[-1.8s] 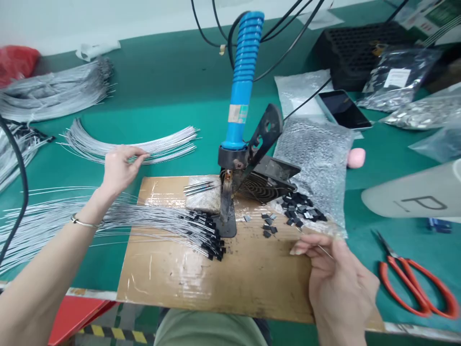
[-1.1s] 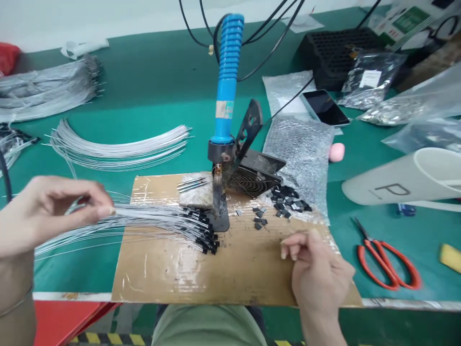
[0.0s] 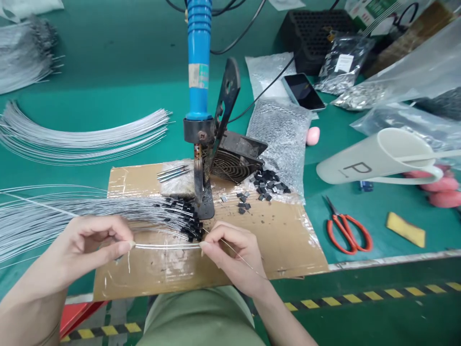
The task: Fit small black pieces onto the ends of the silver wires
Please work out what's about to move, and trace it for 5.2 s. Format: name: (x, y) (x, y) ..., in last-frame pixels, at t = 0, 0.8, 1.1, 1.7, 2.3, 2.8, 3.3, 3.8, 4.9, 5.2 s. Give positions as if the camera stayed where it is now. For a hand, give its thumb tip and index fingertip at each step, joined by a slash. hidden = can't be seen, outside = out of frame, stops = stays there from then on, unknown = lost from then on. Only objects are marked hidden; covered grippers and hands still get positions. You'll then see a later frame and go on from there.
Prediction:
pair of silver-white wires: (76, 215) (106, 229) (109, 229) (114, 230) stops
thin solder wire: (236, 253) (248, 236) (260, 220) (239, 248) (238, 248) (239, 243) (240, 245) (241, 248) (239, 244) (239, 241)
left hand: (132, 242)/(125, 258) (188, 235)/(184, 249) (185, 230)/(183, 243) (189, 232)/(187, 241) (191, 235)/(190, 246) (193, 238)/(191, 251) stops
right hand: (198, 243)/(208, 257) (228, 220)/(221, 235) (270, 209)/(247, 219) (202, 230)/(192, 233) (199, 235)/(195, 236) (204, 235)/(200, 240) (217, 230)/(201, 231) (213, 229)/(199, 229) (203, 234)/(200, 238) (202, 234)/(203, 243)

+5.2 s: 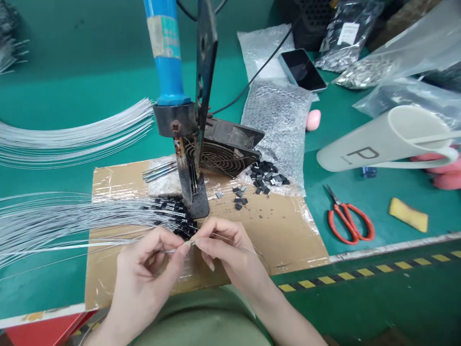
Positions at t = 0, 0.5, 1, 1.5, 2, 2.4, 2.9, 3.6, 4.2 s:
left hand: (185, 244)/(184, 256) (185, 242)/(183, 254) (184, 241)/(183, 253) (183, 240)/(184, 253) (183, 239)/(184, 249) stops
right hand: (193, 240)/(196, 249) (198, 237)/(194, 245) (198, 236)/(194, 244) (198, 234)/(196, 246) (199, 234)/(194, 241) (196, 238)/(191, 239) (196, 238)/(194, 244) stops

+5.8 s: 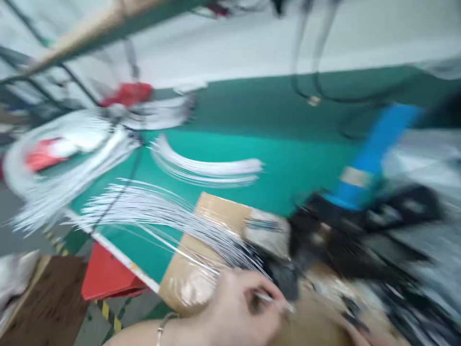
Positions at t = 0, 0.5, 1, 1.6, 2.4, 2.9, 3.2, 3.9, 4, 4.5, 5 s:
pair of silver-white wires: (189, 259) (184, 252) (180, 246) (200, 244) (215, 244) (217, 245) (217, 245) (215, 241) (215, 240) (215, 237) (216, 236)
thin solder wire: hidden hidden hidden outside outside outside outside outside outside outside (336, 339)
small black piece: hidden hidden hidden hidden (283, 289) (284, 291) (284, 291) (281, 282) (281, 280) (280, 271) (280, 268)

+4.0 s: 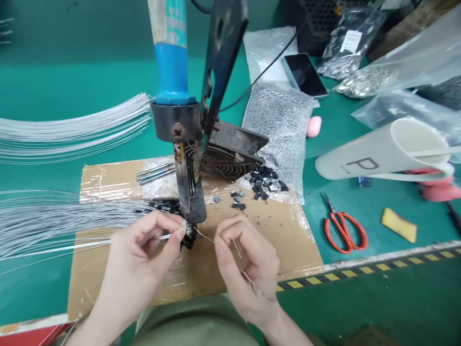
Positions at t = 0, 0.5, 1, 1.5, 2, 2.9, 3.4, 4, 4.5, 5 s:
thin solder wire: (233, 259) (227, 257) (226, 251) (226, 250) (226, 251) stops
small black piece: (188, 228) (185, 221) stops
left hand: (184, 232)/(182, 239) (180, 225)/(179, 231) (180, 221)/(179, 225) (180, 219)/(180, 225) (180, 220)/(179, 225) (180, 220)/(177, 226) stops
right hand: (221, 240)/(224, 259) (205, 239)/(211, 252) (204, 234)/(211, 248) (203, 236)/(210, 248) (202, 235)/(209, 246) stops

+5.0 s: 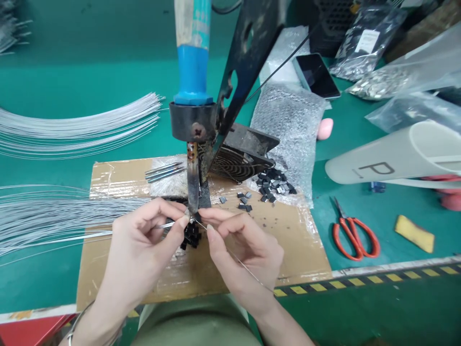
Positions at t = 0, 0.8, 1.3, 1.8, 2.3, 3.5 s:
right hand: (206, 234)/(215, 245) (207, 233)/(212, 244) (205, 234)/(210, 245) (206, 232)/(209, 244) (206, 232)/(209, 245) (216, 227)/(219, 238)

